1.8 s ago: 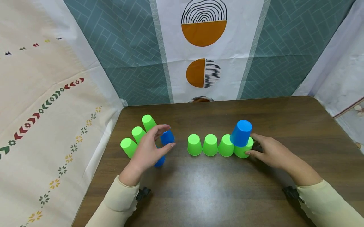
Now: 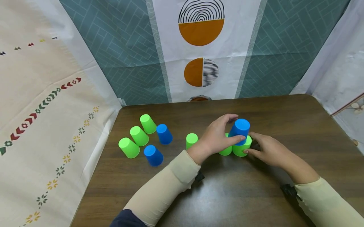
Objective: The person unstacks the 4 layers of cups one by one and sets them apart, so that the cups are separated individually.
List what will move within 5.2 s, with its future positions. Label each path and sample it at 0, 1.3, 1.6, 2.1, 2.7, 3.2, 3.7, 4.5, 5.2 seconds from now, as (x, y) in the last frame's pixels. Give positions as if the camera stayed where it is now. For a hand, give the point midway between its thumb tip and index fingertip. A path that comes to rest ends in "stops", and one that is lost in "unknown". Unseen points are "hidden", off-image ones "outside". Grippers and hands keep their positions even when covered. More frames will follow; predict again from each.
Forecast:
blue plastic cup: (240, 131) (201, 132) (180, 134) (153, 144) (126, 157) (131, 165) stops
left hand: (239, 127) (200, 130) (180, 132) (150, 142) (122, 154) (128, 163) stops

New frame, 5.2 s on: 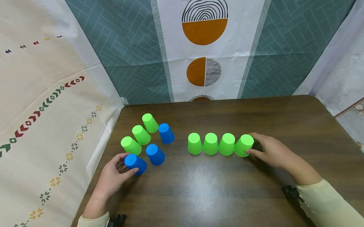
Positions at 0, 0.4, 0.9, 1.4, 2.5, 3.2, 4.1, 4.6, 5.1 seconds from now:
green plastic cup: (195, 143) (195, 143) (195, 143) (195, 143) (190, 146) (173, 163) (162, 171) stops
left hand: (132, 161) (132, 152) (172, 141) (196, 139) (190, 142) (172, 160) (159, 168) (159, 168) (163, 163)

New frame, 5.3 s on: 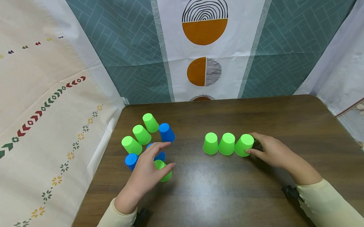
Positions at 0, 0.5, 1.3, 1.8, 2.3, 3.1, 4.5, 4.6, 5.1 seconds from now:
green plastic cup: (210, 143) (210, 143) (211, 142) (205, 142) (195, 155) (132, 140) (148, 139) stops
left hand: (171, 156) (200, 145) (211, 139) (205, 139) (194, 151) (128, 136) (143, 137) (144, 138) (145, 139)

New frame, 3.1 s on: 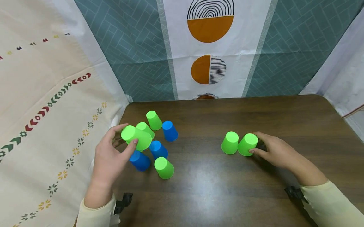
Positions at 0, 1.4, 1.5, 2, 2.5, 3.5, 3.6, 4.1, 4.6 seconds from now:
green plastic cup: (136, 137) (152, 137) stops
left hand: (132, 133) (147, 134) (147, 135) (148, 137) (147, 132) (212, 138) (217, 139) (229, 139) (232, 141)

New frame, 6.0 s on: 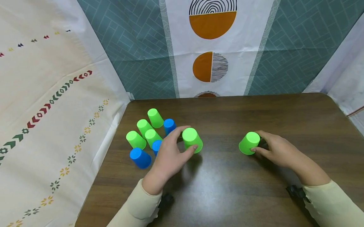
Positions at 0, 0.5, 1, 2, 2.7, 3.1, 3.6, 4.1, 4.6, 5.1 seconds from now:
green plastic cup: (192, 139) (130, 121) (123, 120) (128, 124) stops
green plastic cup: (249, 143) (249, 143) (249, 143) (249, 143) (248, 143) (241, 140) (206, 137) (188, 135) (182, 142) (181, 142)
left hand: (191, 137) (129, 116) (118, 116) (124, 124) stops
right hand: (250, 144) (250, 144) (250, 143) (250, 143) (249, 143) (241, 141) (206, 139) (187, 137) (181, 142) (179, 143)

